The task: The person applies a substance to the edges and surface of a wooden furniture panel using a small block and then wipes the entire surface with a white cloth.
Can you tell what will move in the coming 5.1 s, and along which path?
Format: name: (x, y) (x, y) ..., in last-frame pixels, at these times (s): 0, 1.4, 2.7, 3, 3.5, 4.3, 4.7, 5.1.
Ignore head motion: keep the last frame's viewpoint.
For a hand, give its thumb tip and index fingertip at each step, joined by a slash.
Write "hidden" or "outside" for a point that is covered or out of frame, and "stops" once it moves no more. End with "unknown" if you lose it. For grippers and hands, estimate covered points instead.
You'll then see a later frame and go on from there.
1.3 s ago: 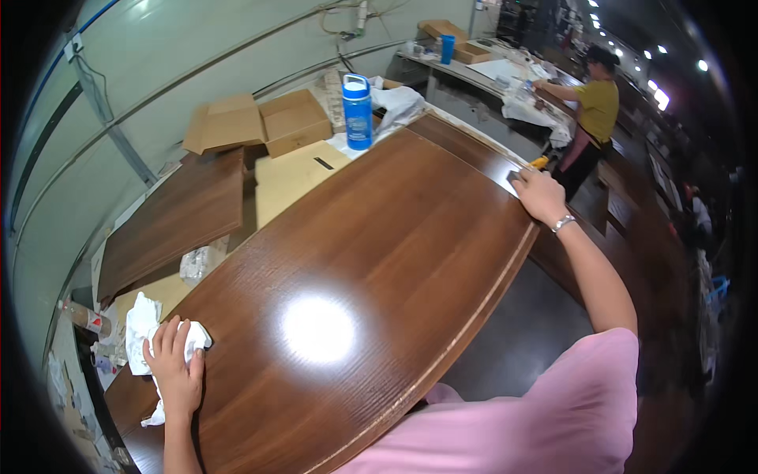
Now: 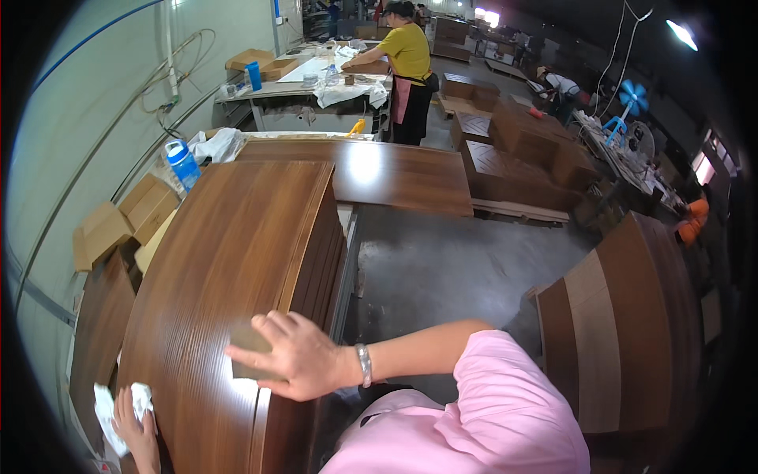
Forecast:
white cloth: (121, 412) outside (150, 465) (151, 465) (148, 468) (151, 469) hidden hidden
dark square sanding sponge: (250, 352) hidden outside outside outside outside hidden hidden
right hand: (263, 385)/(229, 348) (155, 470)/(121, 438) (167, 450)/(143, 434) (172, 453)/(148, 434) (168, 456)/(146, 441) (164, 459)/(140, 437) unknown

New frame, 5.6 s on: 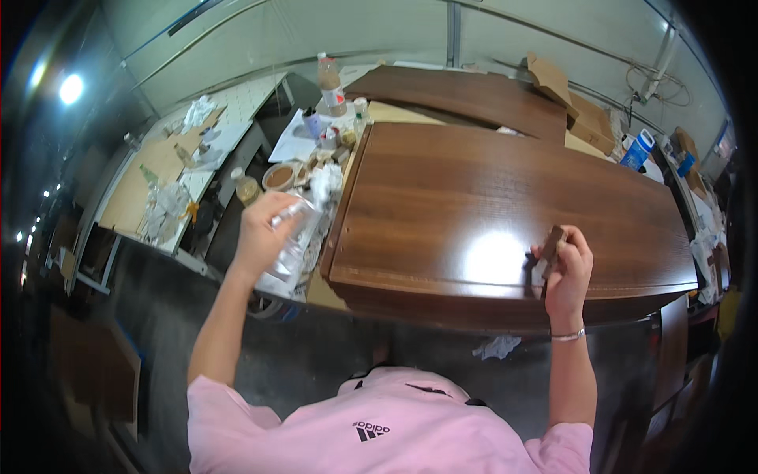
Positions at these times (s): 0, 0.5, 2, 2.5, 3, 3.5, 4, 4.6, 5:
white cloth: (294, 237) (378, 147) (286, 222) (464, 176) (471, 170) (466, 167) (461, 166) (454, 164) (446, 160)
small brown-stained applicator block: (548, 252) (558, 267) (500, 130) (551, 144) (598, 160) (632, 175) (655, 187) (657, 192) (675, 234)
left hand: (310, 222)/(312, 208) (397, 126)/(400, 121) (277, 200)/(281, 194) (480, 171)/(488, 153) (492, 185)/(493, 159) (487, 180)/(485, 157) (482, 177)/(478, 154) (476, 173)/(472, 152) (468, 168)/(465, 148)
right hand: (561, 243)/(555, 233) (568, 257)/(564, 246) (496, 137)/(500, 136) (552, 147)/(553, 148) (624, 169)/(624, 169) (648, 179)/(649, 180) (655, 189)/(656, 189) (658, 194)/(657, 191) (676, 239)/(674, 231)

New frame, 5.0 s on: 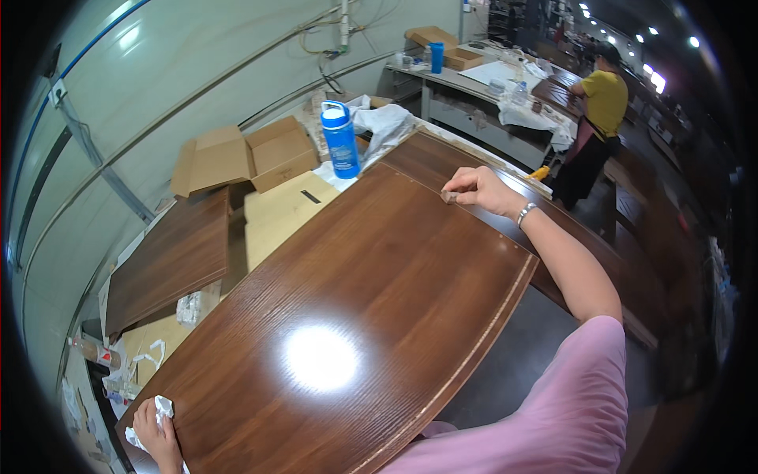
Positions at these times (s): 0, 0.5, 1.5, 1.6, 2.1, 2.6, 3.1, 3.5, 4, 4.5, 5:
white cloth: (154, 424) (229, 345) (263, 282) (267, 285) (274, 286) (276, 282) (278, 280) (277, 281) (263, 335) stops
small brown-stained applicator block: (450, 196) (553, 265) (468, 203) (446, 192) (391, 165) (481, 220) (451, 179) (453, 236) (353, 310) hidden (134, 468)
left hand: (165, 420)/(151, 404) (253, 352)/(247, 320) (298, 277)/(297, 254) (304, 283)/(303, 258) (310, 284)/(308, 259) (314, 280)/(311, 254) (316, 277)/(313, 253) (321, 274)/(314, 255) (131, 425)/(124, 404) unknown
right hand: (456, 201)/(445, 194) (556, 270)/(545, 259) (473, 209)/(464, 202) (447, 190)/(439, 184) (391, 168)/(386, 164) (486, 223)/(477, 218) (444, 181)/(442, 175) (464, 224)/(437, 211) (352, 314)/(335, 269) unknown

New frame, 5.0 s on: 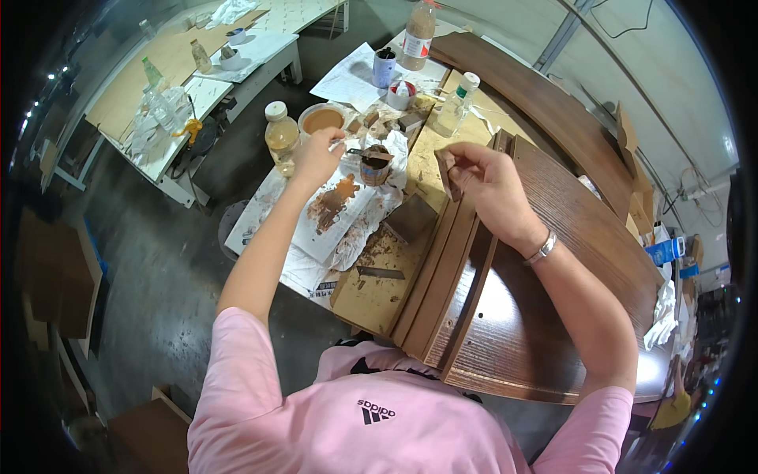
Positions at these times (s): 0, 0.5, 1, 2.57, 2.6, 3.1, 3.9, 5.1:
small brown-stained applicator block: (448, 173) (449, 177) (446, 179) (450, 179) (449, 180) (449, 180) (448, 180) (382, 180)
thin metal putty spatula: (365, 154) (369, 154) (373, 159) (331, 189) (330, 190) (332, 186) (368, 153) hidden
left hand: (346, 144)/(338, 136) (355, 147)/(355, 144) (360, 158)/(360, 158) (317, 189)/(313, 190) (317, 189)/(313, 190) (317, 188)/(312, 189) (348, 151)/(346, 154) (355, 182)/(368, 170)
right hand: (446, 165)/(438, 158) (451, 170)/(443, 165) (449, 173)/(440, 167) (452, 171)/(445, 165) (452, 171)/(445, 166) (450, 175)/(441, 165) (449, 175)/(441, 166) (406, 178)/(392, 156)

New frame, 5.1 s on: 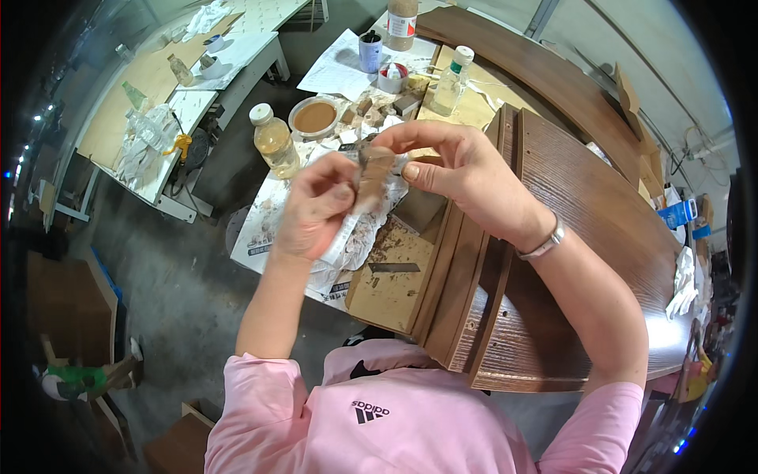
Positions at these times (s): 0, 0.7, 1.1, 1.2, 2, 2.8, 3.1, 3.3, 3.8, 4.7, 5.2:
white cloth: (682, 282) (682, 282) (682, 282) (682, 282) (682, 282) (682, 282) (682, 282) (682, 282) (674, 284) (672, 294) (673, 295)
small brown-stained applicator block: (373, 178) (323, 201) (320, 204) (321, 202) (336, 205) (579, 236) (665, 336) (671, 360) (688, 347) (683, 255) (683, 299)
left hand: (344, 185)/(357, 168) (326, 219)/(325, 212) (323, 221)/(320, 218) (324, 222)/(321, 218) (332, 208)/(333, 201) (566, 227)/(567, 226) (621, 251)/(607, 248) (644, 272)/(631, 265) (674, 294)/(682, 265) (666, 296)/(672, 277) (665, 294)/(675, 278)
right hand: (399, 173)/(379, 150) (510, 208)/(505, 189) (512, 206)/(506, 189) (512, 205)/(506, 189) (506, 204)/(501, 192) (595, 257)/(585, 226) (666, 342)/(672, 320) (676, 364)/(679, 347) (691, 349)/(691, 337) (682, 259)/(683, 249) (681, 305)/(683, 295)

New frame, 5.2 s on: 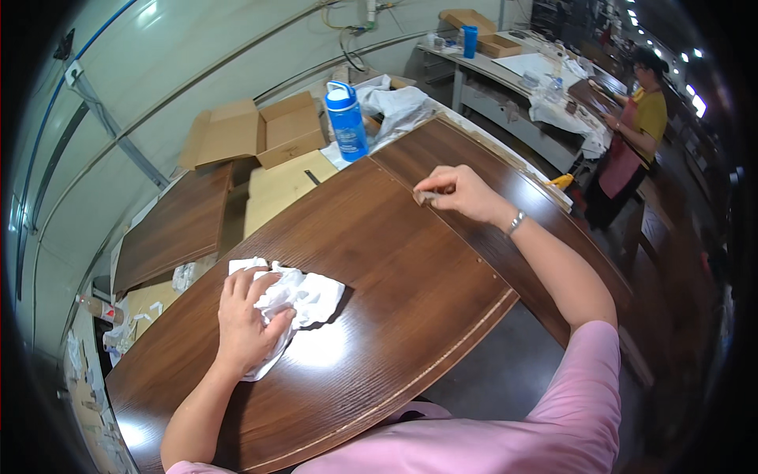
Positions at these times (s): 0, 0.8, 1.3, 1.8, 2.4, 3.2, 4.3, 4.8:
white cloth: (290, 306) (530, 346) (370, 231) (371, 232) (366, 237) (141, 385) (146, 418) (187, 471)
small brown-stained applicator block: (425, 196) (597, 277) (506, 322) (485, 344) (444, 376) outside outside outside
left hand: (288, 314)/(275, 281) (513, 354)/(544, 342) (356, 237)/(348, 211) (357, 236)/(348, 209) (352, 243)/(342, 214) (139, 384)/(129, 368) (144, 416)/(139, 400) outside/(187, 472)
right hand: (433, 203)/(418, 192) (593, 295)/(594, 269) (502, 329)/(509, 305) (484, 351)/(490, 328) (437, 382)/(442, 361) outside outside outside

